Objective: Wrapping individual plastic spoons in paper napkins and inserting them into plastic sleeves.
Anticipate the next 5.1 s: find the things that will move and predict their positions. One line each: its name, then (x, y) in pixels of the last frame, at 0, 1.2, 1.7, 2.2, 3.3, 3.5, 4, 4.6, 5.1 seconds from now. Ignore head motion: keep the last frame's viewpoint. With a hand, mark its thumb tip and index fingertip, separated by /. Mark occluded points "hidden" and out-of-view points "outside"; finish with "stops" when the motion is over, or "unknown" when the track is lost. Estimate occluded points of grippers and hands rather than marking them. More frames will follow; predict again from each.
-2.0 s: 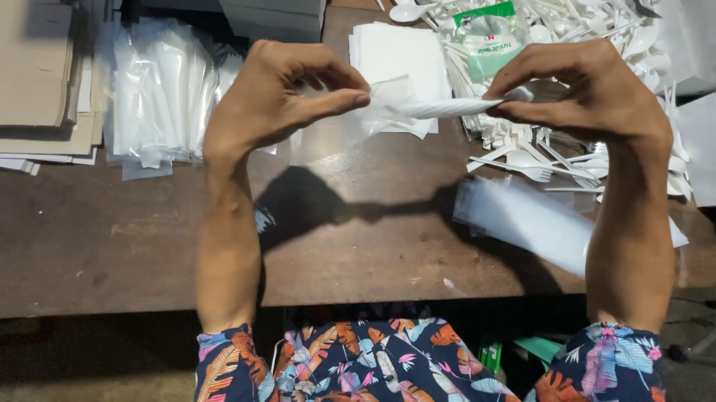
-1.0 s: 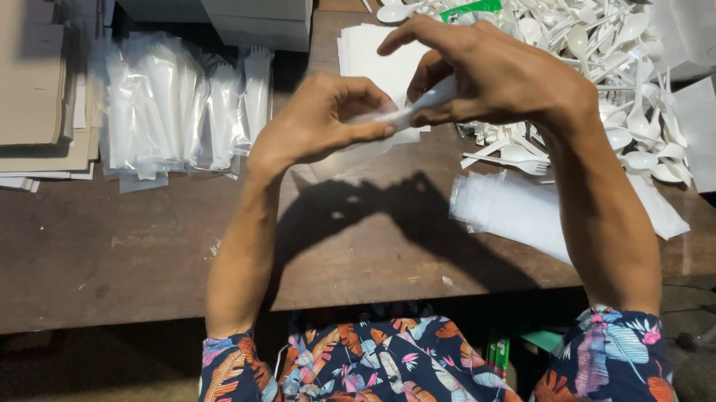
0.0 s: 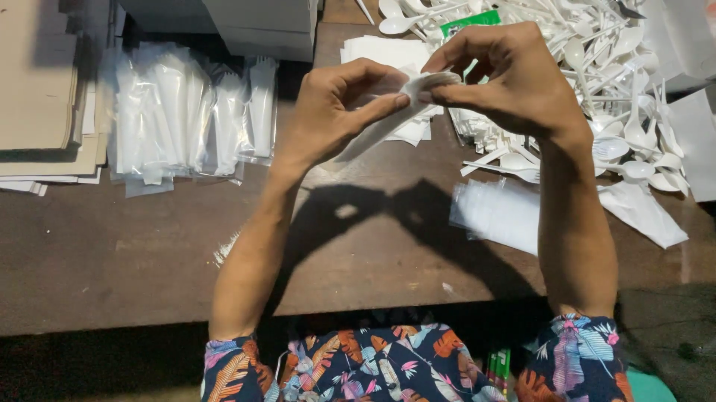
napkin-wrapped cutlery bundle: (392, 116) (370, 131) (374, 136) (392, 130) (395, 141) (394, 141) (389, 141) (374, 149) (376, 150)
clear plastic sleeve: (371, 125) (366, 131) (374, 131) (394, 123) (399, 135) (398, 135) (393, 134) (377, 139) (376, 140)
paper-wrapped toothpick: hidden hidden hidden hidden hidden (512, 125) (533, 115) (499, 100) (424, 86)
left hand: (407, 103)/(405, 84) (403, 104)/(394, 72) (399, 127)/(395, 86) (395, 122)/(397, 108) (400, 137)/(402, 124) (399, 137)/(400, 124) (396, 136)/(398, 123) (387, 138)/(391, 121) (388, 137)/(393, 124)
right hand: (422, 98)/(425, 73) (420, 96)/(420, 80) (413, 108)/(434, 93) (484, 104)/(498, 92) (492, 140)/(506, 123) (508, 125)/(512, 118) (548, 113)/(546, 109) (538, 92)/(540, 83) (461, 72)/(473, 65)

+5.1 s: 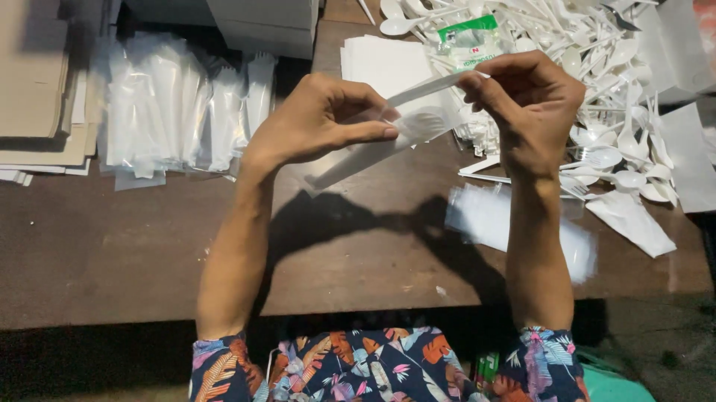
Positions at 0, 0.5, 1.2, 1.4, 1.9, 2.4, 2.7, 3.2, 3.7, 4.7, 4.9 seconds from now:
napkin-wrapped cutlery bundle: (380, 148) (392, 131) (389, 117) (392, 116) (398, 109) (442, 74) (431, 86) (407, 104) (388, 99) (215, 119) (221, 119)
clear plastic sleeve: (380, 138) (380, 126) (379, 111) (383, 112) (389, 99) (430, 68) (422, 78) (402, 93) (384, 90) (215, 117) (219, 117)
paper-wrapped toothpick: (431, 86) (390, 79) (369, 94) (371, 96) (366, 119) (413, 89) (402, 107) (378, 118) (360, 119) hidden hidden
left hand: (393, 137)/(398, 123) (402, 107)/(400, 101) (397, 83)/(397, 73) (397, 87)/(397, 75) (397, 81)/(399, 65) (399, 127)/(400, 90) (416, 103)/(420, 74) (401, 87)/(407, 78) (383, 105)/(383, 84) (203, 118)/(173, 101) (201, 116)/(169, 97)
right hand: (468, 74)/(481, 67) (420, 46)/(423, 44) (390, 15)/(384, 53) (396, 23)/(385, 56) (411, 51)/(415, 20) (462, 5)/outside (443, 30)/(467, 7) (437, 34)/(447, 23) (431, 14)/(433, 9) (219, 59)/(221, 69) (230, 61)/(223, 47)

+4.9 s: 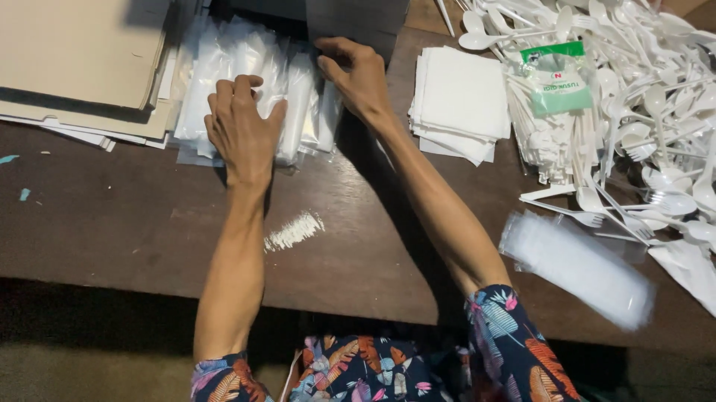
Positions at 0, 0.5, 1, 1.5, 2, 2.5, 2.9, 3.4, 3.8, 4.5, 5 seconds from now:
white paper napkin: (462, 92) (462, 92) (508, 96) (501, 138) (441, 222) (442, 228) (425, 225) stops
white plastic spoon: (604, 211) (604, 211) (604, 211) (604, 211) (604, 211) (604, 211) (604, 211) (608, 192) (629, 184) (715, 178) (695, 163)
white plastic fork: (571, 213) (571, 213) (571, 213) (571, 213) (571, 213) (571, 213) (571, 213) (576, 213) (590, 201) (618, 176) (589, 162)
left hand: (280, 106)/(256, 85) (421, 130)/(441, 111) (426, 120)/(431, 118) (448, 124)/(448, 125) (429, 262)/(426, 222) (421, 259)/(422, 201) (444, 261)/(456, 183) (566, 212)/(575, 195) (585, 214)/(583, 209) (669, 194)/(640, 171) (606, 131)/(605, 122)
right hand: (319, 57)/(315, 42) (489, 144)/(489, 111) (487, 140)/(486, 126) (499, 136)/(498, 132) (451, 269)/(450, 251) (451, 252)/(459, 202) (591, 202)/(592, 191) (600, 202)/(605, 189) (619, 191)/(627, 181) (710, 186)/(699, 173) (681, 174)/(688, 163)

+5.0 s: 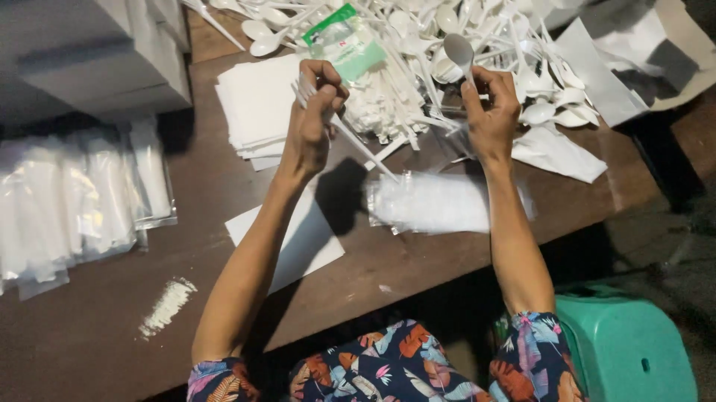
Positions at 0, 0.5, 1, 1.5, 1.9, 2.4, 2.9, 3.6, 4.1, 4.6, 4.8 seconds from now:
white paper napkin: (293, 237) (293, 237) (293, 237) (293, 237) (293, 237) (293, 237) (280, 244) (275, 244) (289, 245) (289, 239) (282, 222)
white plastic spoon: (468, 69) (255, 170) (246, 200) (238, 224) (242, 246) (252, 241) (252, 238) hidden hidden hidden hidden
white plastic fork: (339, 125) (270, 166) (263, 196) (252, 219) (257, 241) (265, 237) (264, 234) hidden hidden hidden (243, 208)
left hand: (330, 93)/(335, 82) (260, 143)/(220, 99) (250, 187)/(244, 162) (242, 215)/(234, 204) (245, 230)/(246, 224) (242, 226)/(239, 214) (247, 227)/(241, 215) (249, 235)/(229, 206) (274, 247)/(252, 214) (274, 241)/(265, 219) (268, 229)/(237, 170)
right hand: (468, 82)/(471, 69) (300, 176)/(292, 161) (288, 194)/(276, 186) (281, 223)/(276, 211) (277, 246)/(282, 236) (295, 197)/(297, 179) (279, 229)/(270, 206) (282, 268)/(271, 256) (282, 247)/(290, 226) (290, 243)/(297, 226) (287, 225)/(294, 213)

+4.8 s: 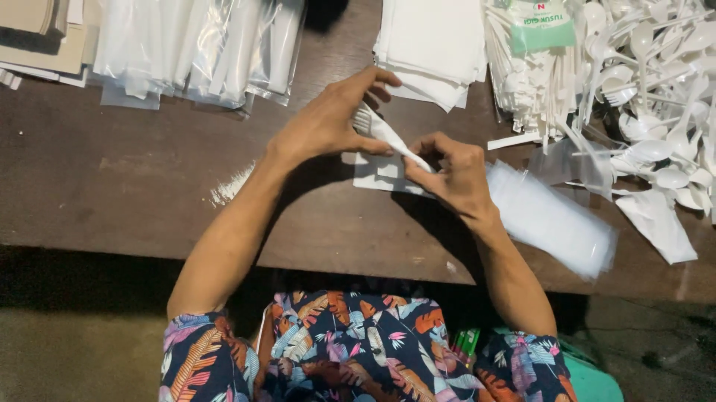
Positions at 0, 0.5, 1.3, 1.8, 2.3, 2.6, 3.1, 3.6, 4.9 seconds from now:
white paper napkin: (392, 159) (400, 142) (396, 149) (421, 135) (414, 142) (415, 145) (423, 151) (407, 119) (400, 132)
white plastic spoon: hidden (404, 103) (414, 119) (440, 101) (427, 112) (423, 113) (415, 115) (379, 85) (397, 110)
white plastic fork: (377, 126) (404, 99) (413, 116) (443, 96) (429, 107) (424, 107) (415, 110) (376, 81) (395, 104)
left hand: (390, 159)/(396, 85) (425, 134)/(408, 124) (417, 152)/(414, 124) (424, 152)/(420, 124) (417, 144)/(426, 105) (421, 139)/(429, 111) (434, 142)/(428, 121) (410, 101)/(395, 97) (423, 123)/(407, 108)
right hand: (400, 163)/(412, 156) (412, 145)/(420, 136) (405, 163)/(408, 147) (428, 136)/(432, 127) (417, 148)/(418, 137) (416, 153)/(417, 142) (407, 167)/(420, 160) (401, 156)/(414, 134) (410, 145)/(417, 123)

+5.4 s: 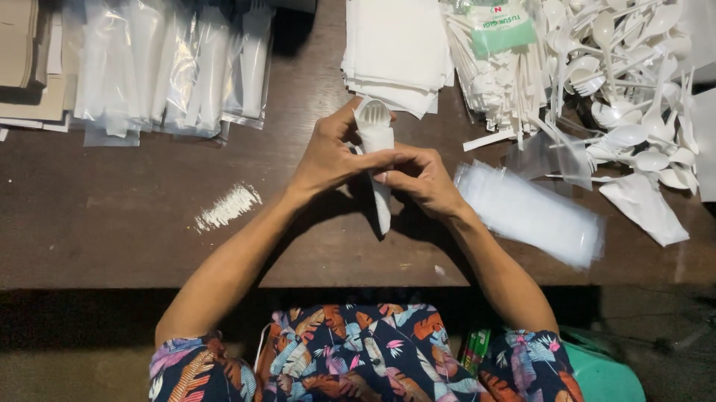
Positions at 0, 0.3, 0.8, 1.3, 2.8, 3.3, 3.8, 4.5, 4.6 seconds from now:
white paper napkin: (379, 168) (386, 153) (400, 143) (387, 154) (373, 152) (372, 150) (366, 156) stops
white plastic spoon: (376, 132) (399, 117) (428, 117) (418, 127) hidden hidden (398, 155) stops
white plastic fork: (375, 127) (400, 113) (434, 112) (422, 124) hidden hidden (400, 155) stops
clear plastic sleeve: (550, 157) (550, 157) (550, 157) (550, 157) (550, 157) (550, 157) (535, 161) (569, 143) (580, 139)
left hand: (397, 160)/(388, 121) (398, 145)/(384, 106) (399, 160)/(397, 134) (391, 143)/(390, 118) (351, 164)/(344, 157) (334, 175)/(343, 152) (490, 206)/(486, 187) (526, 147)/(532, 134) (529, 142)/(532, 135)
right hand: (374, 176)/(368, 162) (382, 155)/(383, 139) (411, 136)/(419, 130) (411, 135)/(418, 126) (395, 166)/(394, 156) (394, 168)/(396, 151) (514, 166)/(518, 151) (574, 164)/(587, 166) (585, 159)/(605, 165)

